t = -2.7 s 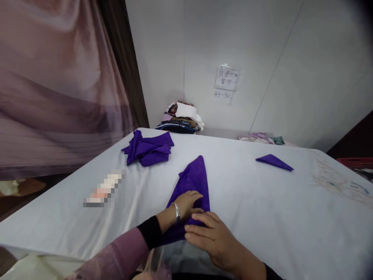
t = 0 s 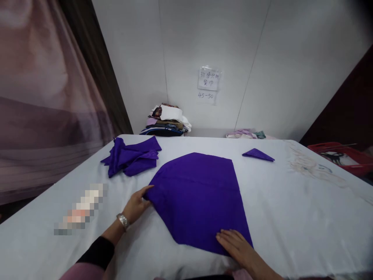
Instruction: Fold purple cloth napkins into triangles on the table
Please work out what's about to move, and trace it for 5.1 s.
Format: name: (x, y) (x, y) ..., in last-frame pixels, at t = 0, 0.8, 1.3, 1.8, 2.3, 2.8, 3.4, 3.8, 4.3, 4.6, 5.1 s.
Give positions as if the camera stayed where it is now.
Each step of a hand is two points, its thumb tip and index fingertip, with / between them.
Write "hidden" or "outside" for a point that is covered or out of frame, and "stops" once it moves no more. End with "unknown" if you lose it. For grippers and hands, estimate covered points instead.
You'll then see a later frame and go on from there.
purple cloth napkin: (199, 199) (193, 193) (204, 152) (191, 174) (201, 216) (200, 200) (200, 198) stops
left hand: (151, 200)/(155, 188) (145, 193)/(147, 189) unknown
right hand: (226, 265)/(216, 239) (244, 233)/(234, 225) (267, 153)/(258, 141) (282, 202)/(274, 193) (258, 208)/(253, 201) (237, 180)/(235, 179) (231, 173)/(230, 171) (236, 176)/(236, 171) (239, 178)/(238, 173) (237, 176)/(237, 171) (235, 174)/(235, 169)

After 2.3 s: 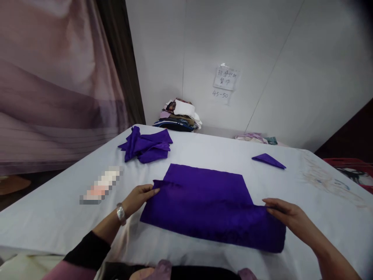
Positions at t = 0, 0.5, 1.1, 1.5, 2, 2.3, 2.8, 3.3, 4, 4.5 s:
purple cloth napkin: (210, 207) (207, 194) (207, 192) (206, 191) (204, 190) (204, 190) (205, 190) (206, 185) (208, 191) (208, 191)
left hand: (160, 190)/(154, 197) (170, 172)/(165, 179) (168, 172)/(166, 175) (168, 169)/(167, 174) (168, 169)/(166, 173) (168, 168)/(166, 172) (168, 168)/(166, 172) (189, 187)/(189, 180) (191, 199)/(187, 187) (158, 193)/(151, 182)
right hand: (267, 210)/(262, 202) (244, 181)/(243, 180) (239, 174)/(238, 171) (243, 177)/(244, 172) (246, 179)/(246, 174) (245, 177)/(245, 172) (243, 175)/(243, 171) (202, 195)/(203, 182) (247, 213)/(248, 202) (244, 213)/(244, 202)

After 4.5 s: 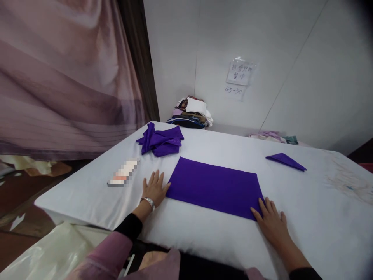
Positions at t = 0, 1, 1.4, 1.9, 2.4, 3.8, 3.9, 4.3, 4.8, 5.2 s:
purple cloth napkin: (214, 187) (214, 187) (214, 187) (214, 187) (214, 187) (214, 187) (214, 187) (214, 185) (212, 185) (212, 171)
right hand: (253, 211)/(254, 200) (246, 175)/(252, 170) (246, 176)/(251, 171) (246, 177)/(251, 172) (205, 183)/(210, 172) (253, 206)/(252, 196) (253, 205)/(253, 194) (255, 179)/(255, 172) (252, 177)/(248, 174) (250, 165)/(248, 163)

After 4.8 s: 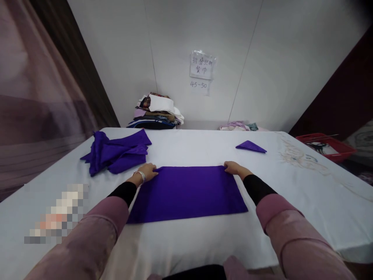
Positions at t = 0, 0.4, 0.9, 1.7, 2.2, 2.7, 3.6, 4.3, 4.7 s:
purple cloth napkin: (189, 192) (187, 176) (187, 177) (187, 177) (187, 177) (187, 177) (190, 178) (204, 171) (209, 176)
left hand: (157, 173)/(156, 172) (155, 162)/(153, 161) (177, 185)/(173, 174) (171, 185)/(164, 173) (147, 188)/(139, 178) (171, 169)/(164, 162) (147, 184)/(137, 177) (210, 166)/(206, 160) (204, 184)/(205, 181)
right hand: (227, 171)/(223, 168) (224, 159)/(222, 157) (177, 190)/(179, 176) (199, 184)/(204, 171) (222, 185)/(221, 178) (189, 170)/(193, 161) (196, 195)/(197, 181) (219, 167)/(209, 166) (217, 175)/(216, 169)

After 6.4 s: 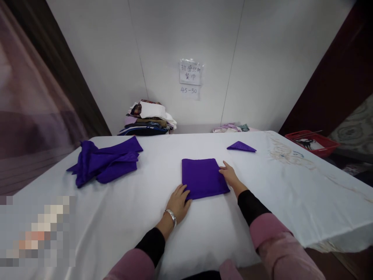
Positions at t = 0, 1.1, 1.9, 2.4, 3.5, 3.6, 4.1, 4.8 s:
left hand: (189, 199)/(190, 191) (198, 208)/(193, 191) (201, 213)/(193, 192) (201, 213)/(193, 192) (201, 213)/(193, 192) (201, 213)/(193, 193) (200, 212)/(191, 191) (199, 210)/(191, 190)
right hand: (220, 171)/(223, 162) (211, 202)/(209, 185) (176, 170)/(177, 161) (178, 156)/(181, 152) (172, 157)/(174, 151) (172, 156)/(175, 149) (184, 179)/(183, 170) (211, 193)/(212, 179)

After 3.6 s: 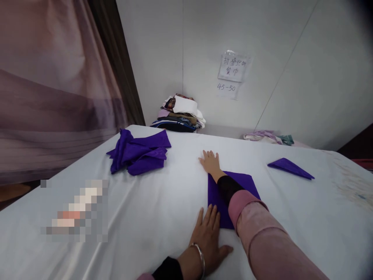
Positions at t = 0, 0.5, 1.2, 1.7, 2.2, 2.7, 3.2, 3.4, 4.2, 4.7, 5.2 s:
purple cloth napkin: (231, 197) (231, 197) (231, 197) (237, 197) (235, 205) (236, 208) (236, 208) (236, 208) (221, 212) (211, 227) (218, 256)
left hand: (233, 249)/(222, 213) (232, 247)/(220, 210) (230, 242)/(219, 208) (220, 223)/(221, 207) (198, 203)/(205, 194) (218, 229)/(211, 203) (220, 232)/(210, 205) (220, 232)/(210, 205) (184, 189)/(190, 188) (218, 268)/(220, 238) (191, 250)/(193, 234)
right hand: (200, 158)/(204, 151) (215, 195)/(213, 181) (246, 222)/(248, 202) (266, 216)/(265, 200) (253, 231)/(252, 206) (197, 212)/(192, 194) (212, 173)/(212, 166) (220, 169)/(220, 163) (244, 203)/(245, 202) (238, 236)/(239, 207) (247, 261)/(240, 234)

